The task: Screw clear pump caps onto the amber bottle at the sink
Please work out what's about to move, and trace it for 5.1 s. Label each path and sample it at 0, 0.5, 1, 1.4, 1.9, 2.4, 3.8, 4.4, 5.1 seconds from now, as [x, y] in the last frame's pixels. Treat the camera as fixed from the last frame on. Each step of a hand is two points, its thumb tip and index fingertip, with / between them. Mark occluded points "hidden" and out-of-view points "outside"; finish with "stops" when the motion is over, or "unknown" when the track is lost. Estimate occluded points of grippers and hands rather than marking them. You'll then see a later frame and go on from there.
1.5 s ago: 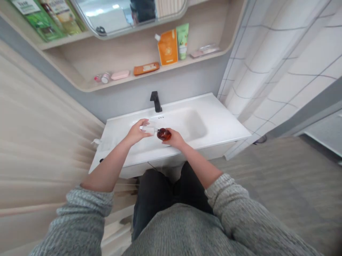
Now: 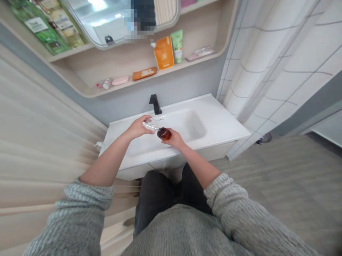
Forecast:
amber bottle: [165, 134] [165, 133] [165, 133] [165, 133] [165, 133] [165, 132] [167, 132] [166, 135] [201, 120]
small clear bottle: [151, 126] [152, 125] [155, 123] [157, 121] [158, 121] [160, 120] [161, 120] [138, 134] [144, 140]
left hand: [154, 133]/[152, 118] [155, 132]/[153, 118] [156, 131]/[155, 116] [157, 129]/[157, 115] [158, 129]/[159, 115] [159, 129]/[160, 116] [159, 129]/[161, 115] [137, 135]/[136, 130] [147, 144]/[141, 138]
right hand: [162, 142]/[164, 130] [162, 142]/[164, 129] [161, 141]/[164, 129] [161, 141]/[165, 128] [161, 141]/[165, 128] [161, 141]/[165, 128] [162, 140]/[165, 128] [162, 143]/[165, 131] [194, 125]/[202, 115]

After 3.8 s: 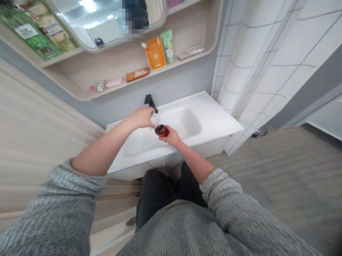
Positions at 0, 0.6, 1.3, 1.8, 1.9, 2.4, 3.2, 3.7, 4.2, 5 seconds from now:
amber bottle: [162, 131] [163, 133] [196, 117] [215, 114] [215, 114] [212, 115] stops
small clear bottle: [156, 119] [134, 134] [141, 139] [141, 140] [142, 140] [152, 141] [163, 137] stops
clear pump cap: hidden [112, 148] [112, 148] [112, 148] [112, 148] [112, 148] [115, 148] [141, 142] [154, 137] hidden
left hand: [155, 128]/[155, 114] [133, 135]/[133, 130] [144, 143]/[138, 138] [144, 143]/[138, 138] [143, 142]/[138, 138] [154, 147]/[149, 138] [118, 151]/[115, 151] [146, 143]/[144, 141] [158, 139]/[157, 139] [160, 136]/[156, 138]
right hand: [158, 139]/[161, 127] [159, 141]/[161, 130] [189, 122]/[196, 113] [207, 117]/[219, 107] [208, 117]/[226, 106] [151, 152]/[150, 133] [158, 144]/[162, 134] [158, 147]/[160, 135] stops

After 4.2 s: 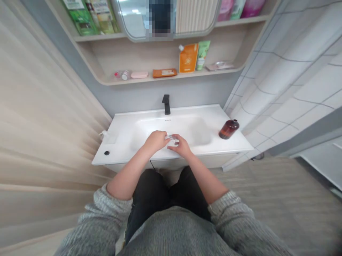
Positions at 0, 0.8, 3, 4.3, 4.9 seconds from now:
small clear bottle: [173, 142] [175, 142] [171, 143] [118, 137] [121, 137]
clear pump cap: [167, 137] hidden [169, 141] hidden [118, 133]
left hand: [170, 141]/[168, 140] [173, 138]/[166, 139] [173, 146]/[169, 135] [125, 137]/[118, 136] [110, 152]/[105, 150]
right hand: [167, 148]/[170, 136] [167, 147]/[170, 136] [168, 148]/[169, 135] [171, 144]/[170, 141] [191, 142]/[191, 140]

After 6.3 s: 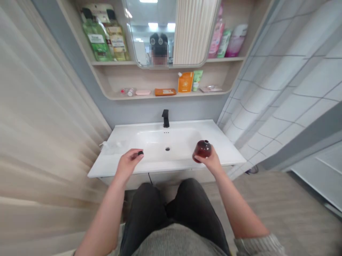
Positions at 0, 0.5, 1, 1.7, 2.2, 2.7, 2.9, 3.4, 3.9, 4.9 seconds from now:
amber bottle: [202, 151] [172, 165] [171, 164] [169, 160] [167, 157] [167, 158] [167, 159] [168, 159] [168, 160] [109, 160]
black screw cap: [140, 153] [168, 154] [166, 158] [164, 154] [162, 151] [164, 151] [165, 153] [165, 152] [165, 152] [102, 156]
left hand: [142, 155]/[142, 152] [170, 155]/[172, 151] [171, 157]/[169, 156] [169, 153]/[167, 153] [168, 150]/[166, 150] [167, 151]/[167, 146] [163, 153]/[164, 147] [166, 153]/[166, 147] [167, 152]/[170, 150] [115, 157]/[101, 151]
right hand: [195, 156]/[202, 146] [167, 174]/[169, 156] [166, 173]/[168, 157] [164, 169]/[166, 155] [161, 164]/[164, 151] [162, 166]/[164, 150] [162, 167]/[164, 151] [162, 167]/[164, 151] [162, 167]/[164, 151] [164, 160]/[163, 155]

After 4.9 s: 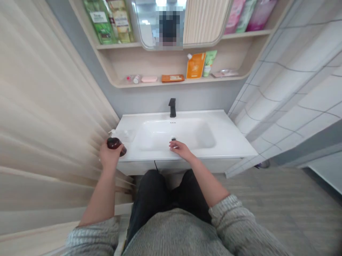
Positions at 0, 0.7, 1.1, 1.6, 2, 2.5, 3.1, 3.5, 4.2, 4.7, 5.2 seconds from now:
small clear bottle: [130, 137] [130, 137] [143, 138] [160, 140] [173, 142] [175, 143] [175, 143] [175, 143] [175, 143] [178, 139] [176, 139]
clear pump cap: [127, 133] [127, 133] [139, 134] [154, 136] [166, 138] [169, 140] [170, 140] [169, 140] [170, 140] [163, 136] [145, 134]
left hand: [122, 144]/[110, 138] [156, 149]/[153, 156] [135, 133]/[130, 127] [134, 132]/[136, 133] [166, 139]/[166, 136] [171, 141]/[170, 139] [172, 139]/[169, 142] [172, 139]/[170, 142] [170, 138]/[168, 143] [162, 135]/[161, 138] [146, 135]/[144, 137]
right hand: [170, 149]/[169, 144] [170, 149]/[172, 152] [171, 149]/[172, 151] [170, 149]/[172, 151] [172, 148]/[174, 134] [173, 148]/[174, 138] [173, 148]/[174, 138] [174, 149]/[174, 138] [174, 149]/[174, 138] [176, 144]/[180, 136] [176, 142]/[180, 139]

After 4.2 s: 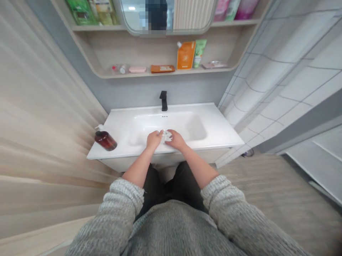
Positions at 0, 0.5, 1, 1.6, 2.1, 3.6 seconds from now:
small clear bottle: [168, 137] [170, 133] [169, 133] [181, 135] stops
clear pump cap: [162, 134] [155, 131] [136, 129] hidden hidden [114, 131]
left hand: [163, 132]/[161, 137] [153, 129]/[153, 133] [137, 129]/[135, 131] [127, 128]/[126, 128] [128, 130]/[124, 130] [103, 132]/[99, 132]
right hand: [166, 143]/[166, 132] [169, 138]/[172, 130] [168, 136]/[173, 132] [179, 139]/[182, 133] stops

